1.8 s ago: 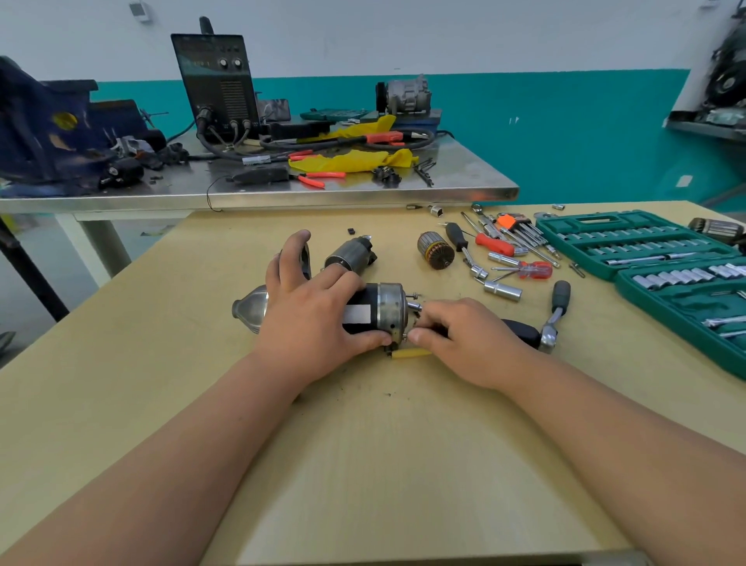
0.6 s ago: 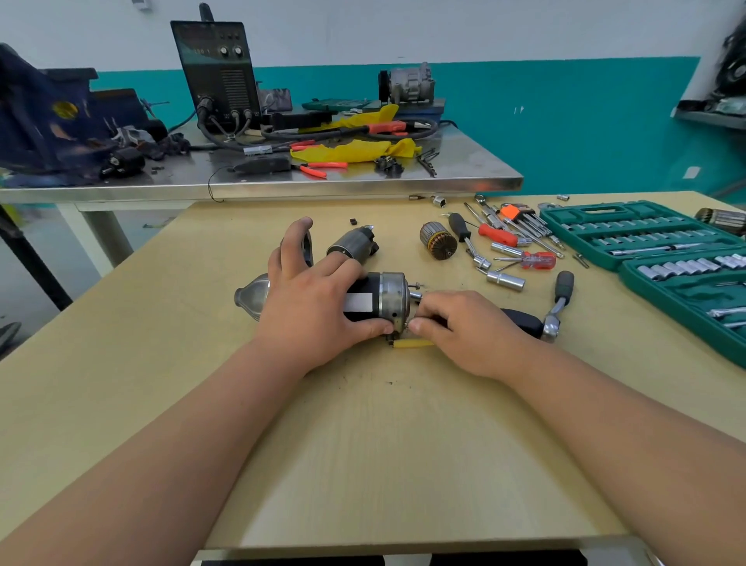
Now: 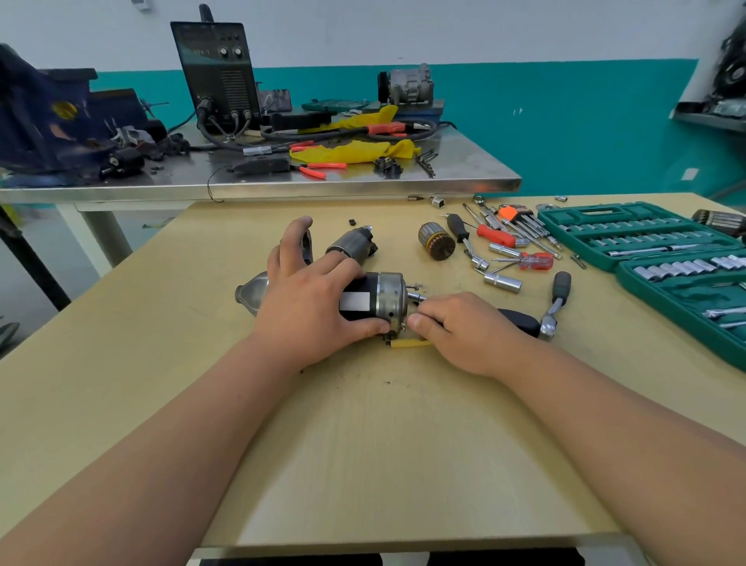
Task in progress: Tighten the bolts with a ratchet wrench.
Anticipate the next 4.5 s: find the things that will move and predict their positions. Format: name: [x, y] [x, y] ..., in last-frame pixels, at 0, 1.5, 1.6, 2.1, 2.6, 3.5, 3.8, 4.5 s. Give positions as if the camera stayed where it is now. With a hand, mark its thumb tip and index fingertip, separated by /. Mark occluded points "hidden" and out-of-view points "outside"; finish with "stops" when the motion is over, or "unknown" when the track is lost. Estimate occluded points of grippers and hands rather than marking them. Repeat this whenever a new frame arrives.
black and silver starter motor: [333, 296] [299, 290] stops
ratchet wrench with black-handled socket extension: [515, 321] [509, 331] [509, 334] [505, 333] [503, 340] [503, 333] [503, 330] [517, 338]
black L-shaped hex key: hidden [442, 334] [442, 334] [442, 334] [447, 318] [445, 317] [445, 317] hidden
left hand: [389, 324]/[355, 275] [343, 318]/[319, 269] [342, 318]/[319, 268] [349, 311]/[319, 266] [350, 311]/[319, 267] [370, 335]/[347, 270] [379, 328]/[363, 312] [507, 331]/[493, 308]
right hand: [404, 319]/[422, 337] [480, 337]/[477, 328] [479, 339]/[474, 328] [476, 332]/[474, 318] [468, 308]/[473, 318] [458, 322]/[465, 325] [455, 323]/[473, 316] [535, 297]/[563, 333]

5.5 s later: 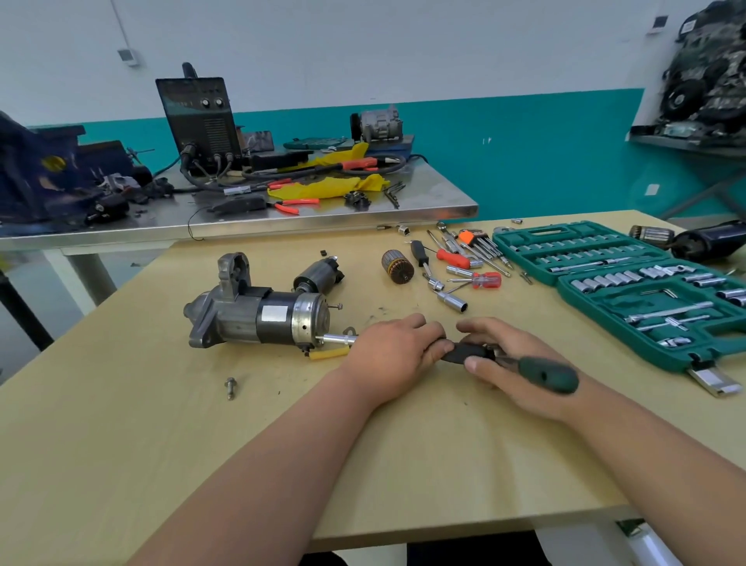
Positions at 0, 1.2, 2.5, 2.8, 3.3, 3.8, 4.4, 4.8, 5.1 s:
black and silver starter motor: [259, 316] [260, 307] [264, 310] [268, 310] [271, 310] stops
ratchet wrench with black-handled socket extension: [470, 354] [439, 343] [445, 339] [451, 342] [455, 346] [459, 342] stops
left hand: [446, 343]/[436, 336] [263, 278]/[230, 270] [261, 285]/[220, 272] [265, 285]/[226, 272] [268, 285]/[228, 272] stops
right hand: [462, 361]/[449, 329] [444, 346]/[444, 323] [452, 326]/[458, 311] [457, 329]/[462, 318] [463, 333]/[469, 328] [464, 322]/[472, 336] [463, 323]/[472, 333] [465, 331]/[472, 330] [468, 322]/[474, 331]

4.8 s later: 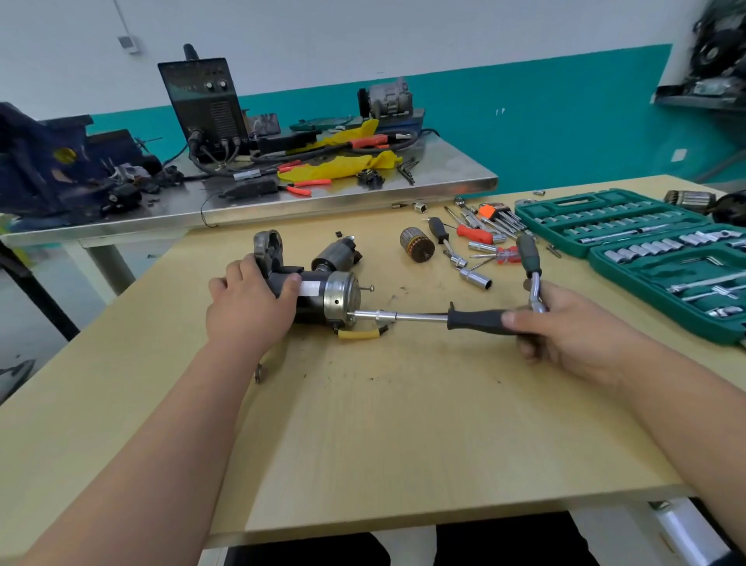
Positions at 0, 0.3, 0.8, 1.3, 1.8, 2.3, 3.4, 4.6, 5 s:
left hand: [290, 271]/[250, 259] [291, 273]/[250, 259] [291, 273]/[248, 260] [290, 274]/[250, 260] [289, 273]/[249, 259] [291, 274]/[249, 261] [291, 275]/[248, 260] [300, 278]/[260, 271] [304, 268]/[265, 261]
right hand: [495, 308]/[501, 306] [498, 298]/[504, 308] [497, 303]/[501, 299] [495, 300]/[502, 301] [499, 298]/[503, 306] [497, 299]/[500, 296] [497, 317]/[502, 284] [508, 302]/[511, 302] [515, 314]/[516, 285]

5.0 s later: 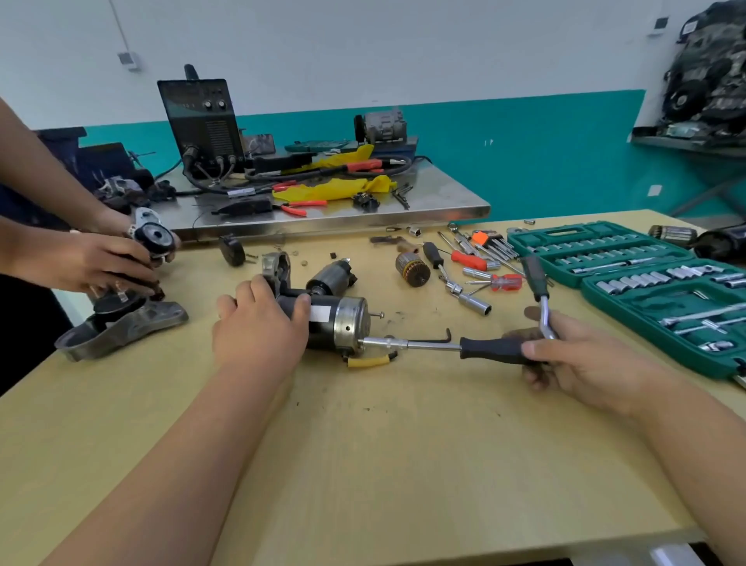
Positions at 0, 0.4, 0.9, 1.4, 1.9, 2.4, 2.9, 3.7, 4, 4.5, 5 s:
black and silver starter motor: [302, 320] [304, 319] [314, 323] stops
ratchet wrench with black-handled socket extension: [500, 350] [503, 347] [519, 345] [519, 348] [520, 345] [520, 344] [520, 345] [520, 342] [518, 348] [518, 348] [518, 355]
left hand: [300, 291]/[259, 282] [304, 289]/[263, 285] [315, 292]/[272, 289] [316, 292]/[272, 287] [315, 293]/[272, 290] [315, 293]/[270, 285] [313, 294]/[268, 286] [314, 294]/[267, 284] [318, 294]/[275, 255] stops
right hand: [513, 344]/[512, 314] [513, 341]/[516, 314] [529, 326]/[523, 331] [528, 336]/[526, 325] [530, 320]/[530, 333] [532, 318]/[533, 337] [530, 320]/[529, 334] [534, 317]/[534, 329] [529, 316]/[534, 335] [530, 332]/[529, 316] [528, 340]/[525, 325]

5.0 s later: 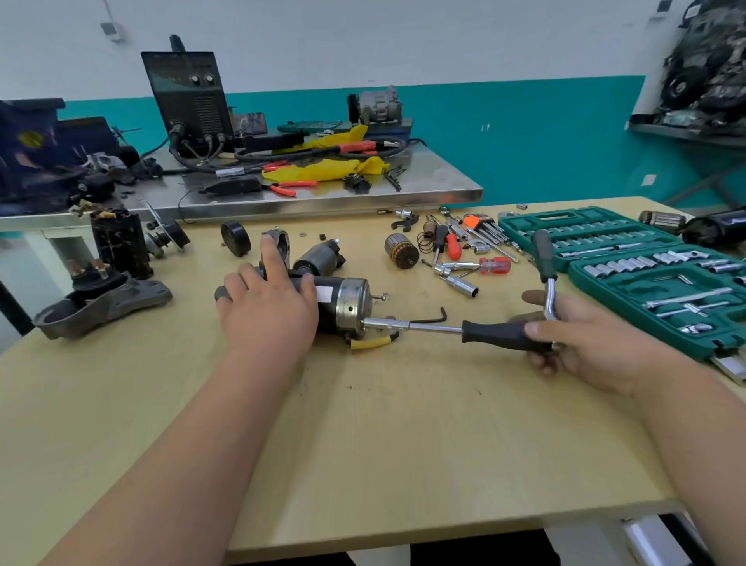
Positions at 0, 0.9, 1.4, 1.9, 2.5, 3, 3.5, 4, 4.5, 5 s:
left hand: [303, 270]/[259, 233] [347, 300]/[312, 254] [357, 312]/[319, 266] [358, 316]/[318, 268] [343, 336]/[314, 269] [326, 352]/[309, 273] [324, 351]/[306, 274] [380, 336]/[363, 323] [377, 331]/[358, 322] [378, 325]/[359, 320]
right hand: [514, 320]/[511, 306] [516, 327]/[513, 308] [511, 310]/[511, 320] [509, 304]/[513, 325] [510, 329]/[511, 308] [508, 325]/[510, 314] [510, 312]/[515, 346] [522, 311]/[502, 315] [519, 312]/[511, 327] [528, 327]/[514, 314]

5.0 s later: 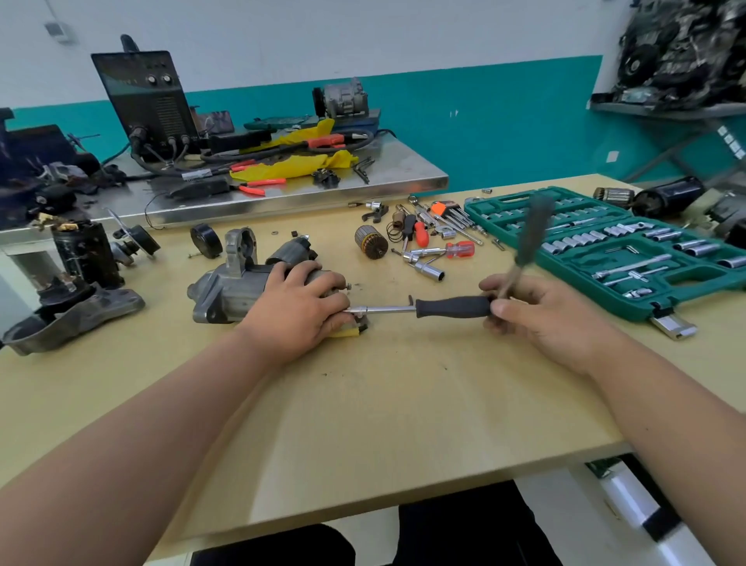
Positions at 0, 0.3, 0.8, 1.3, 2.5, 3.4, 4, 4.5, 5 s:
black and silver starter motor: [269, 295] [269, 295] [268, 295] [268, 292] [266, 291] [263, 293] [262, 286] stops
ratchet wrench with black-handled socket extension: [455, 307] [453, 316] [452, 319] [452, 321] [452, 316] [448, 308] [437, 307] [434, 304] [430, 312]
left hand: [348, 315]/[331, 311] [346, 322]/[327, 314] [346, 322]/[325, 319] [352, 316]/[330, 312] [345, 321]/[331, 303] [343, 325]/[329, 312] [343, 302]/[336, 305] [342, 292]/[336, 299] [349, 285]/[337, 292]
right hand: [487, 304]/[474, 294] [483, 296]/[474, 317] [482, 326]/[466, 315] [481, 309]/[465, 306] [480, 285]/[480, 332] [472, 277]/[460, 310] [456, 301]/[456, 294] [449, 282]/[442, 312] [445, 284]/[435, 325]

